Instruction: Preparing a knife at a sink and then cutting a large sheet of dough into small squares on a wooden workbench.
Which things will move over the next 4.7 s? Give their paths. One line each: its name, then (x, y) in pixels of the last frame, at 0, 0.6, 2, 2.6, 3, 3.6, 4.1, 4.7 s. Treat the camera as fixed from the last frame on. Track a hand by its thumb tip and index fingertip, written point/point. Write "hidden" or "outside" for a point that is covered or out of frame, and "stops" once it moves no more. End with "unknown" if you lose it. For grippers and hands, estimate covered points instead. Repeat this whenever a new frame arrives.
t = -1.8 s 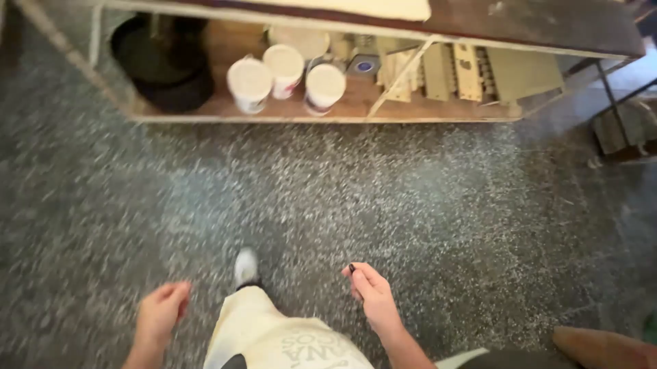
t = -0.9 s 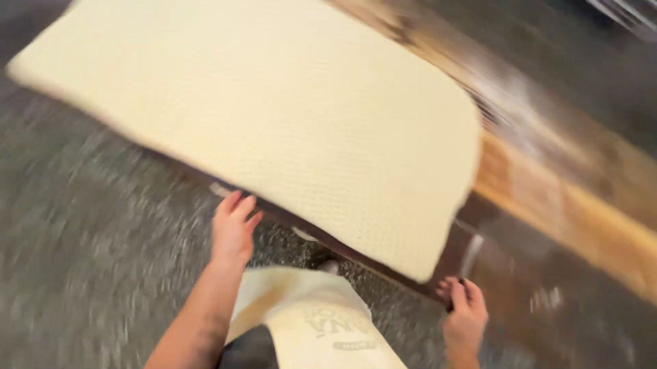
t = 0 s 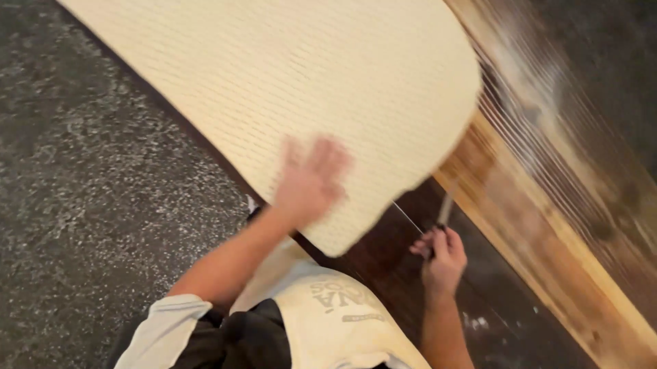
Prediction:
black-handled knife: (439, 225) (453, 225) outside outside (160, 67) (287, 204) (371, 292) (292, 220)
thin strip of dough: hidden hidden hidden hidden hidden (165, 143) (165, 143) (82, 52)
left hand: (343, 191)/(346, 156) (286, 202)/(271, 165) outside outside (119, 43)/(90, 9) (284, 198)/(272, 160) (282, 215)/(274, 173) (62, 11)/(63, 15)
right hand: (440, 233)/(438, 229) (450, 235)/(446, 233) outside (98, 8)/outside (194, 98)/(160, 67) (310, 231)/(289, 206) (377, 302)/(374, 286) (296, 240)/(291, 223)

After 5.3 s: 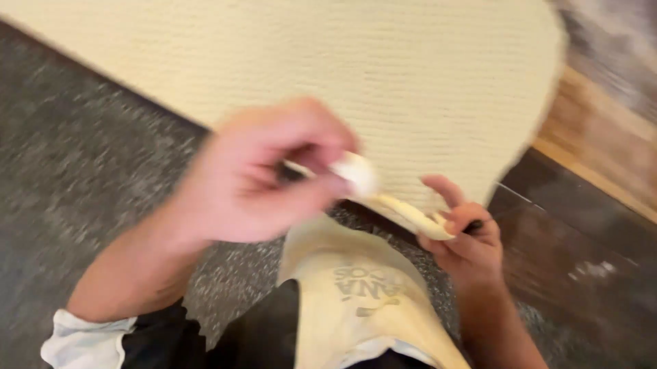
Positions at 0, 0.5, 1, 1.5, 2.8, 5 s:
black-handled knife: (472, 227) outside hidden hidden (244, 14) (304, 66)
thin strip of dough: (388, 203) outside hidden hidden hidden hidden
left hand: (344, 179)/(351, 171) (80, 347)/(110, 298) outside unknown
right hand: (450, 239)/(451, 232) outside unknown

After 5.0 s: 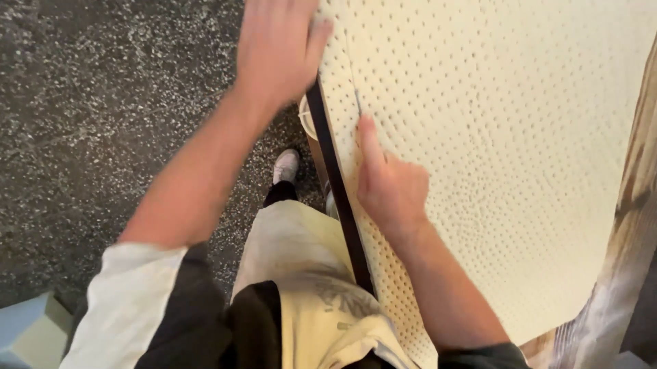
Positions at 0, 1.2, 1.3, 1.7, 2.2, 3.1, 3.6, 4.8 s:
black-handled knife: (360, 109) (398, 303) (401, 324) (403, 353) outside (384, 6) outside (378, 66)
left hand: (320, 30)/(323, 2) (392, 332)/(397, 323) (392, 336)/(395, 324) outside outside outside outside unknown
right hand: (366, 161)/(357, 118) (402, 333)/(400, 312) (404, 353)/(403, 333) outside/(406, 362) outside (387, 61)/(391, 23) (365, 1)/outside (395, 118)/(387, 83)

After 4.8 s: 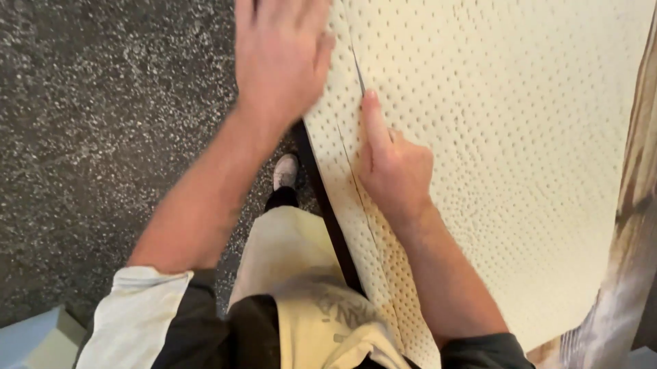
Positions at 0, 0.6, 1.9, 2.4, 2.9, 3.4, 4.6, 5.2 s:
black-handled knife: (361, 84) (394, 207) (426, 359) outside (433, 199) outside (391, 79) (408, 190)
right hand: (382, 136)/(372, 102) (402, 239)/(400, 218) outside/(429, 367) outside (435, 237)/(443, 212) outside (412, 127)/(399, 87) (417, 232)/(413, 203)

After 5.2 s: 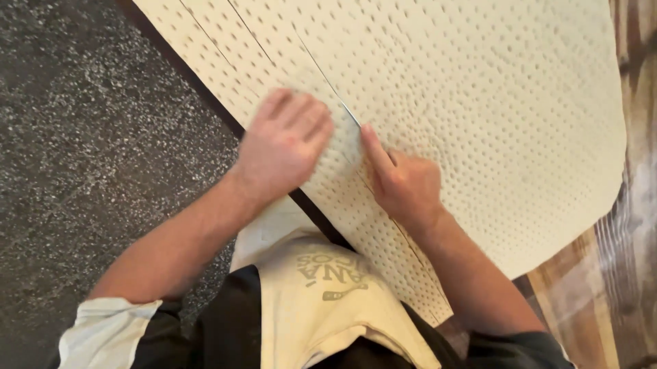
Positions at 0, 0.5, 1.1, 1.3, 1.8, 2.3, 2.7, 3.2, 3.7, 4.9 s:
black-handled knife: (354, 120) (401, 193) (437, 257) (448, 272) (507, 339) (422, 178) outside outside outside (394, 140)
left hand: (326, 123)/(330, 115) (389, 202)/(390, 195) (450, 295)/(447, 290) (455, 308)/(451, 303) (466, 364)/(475, 357) (425, 254)/(434, 239) outside outside outside (375, 144)/(380, 138)
right hand: (379, 164)/(361, 132) (419, 227)/(407, 203) (456, 285)/(444, 265) (463, 303)/(454, 284) outside/(511, 348) (427, 220)/(435, 186) outside outside outside (413, 177)/(399, 151)

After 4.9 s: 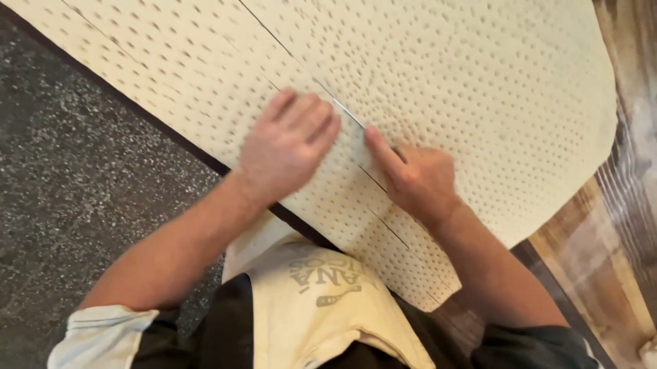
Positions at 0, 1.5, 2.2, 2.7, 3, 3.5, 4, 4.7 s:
black-handled knife: (356, 120) (508, 296) outside outside outside outside outside (358, 76)
left hand: (333, 128)/(339, 121) (452, 267)/(459, 265) outside outside outside outside unknown
right hand: (385, 157)/(363, 131) (532, 341)/(518, 305) (330, 36)/outside outside outside outside outside (389, 121)/(369, 89)

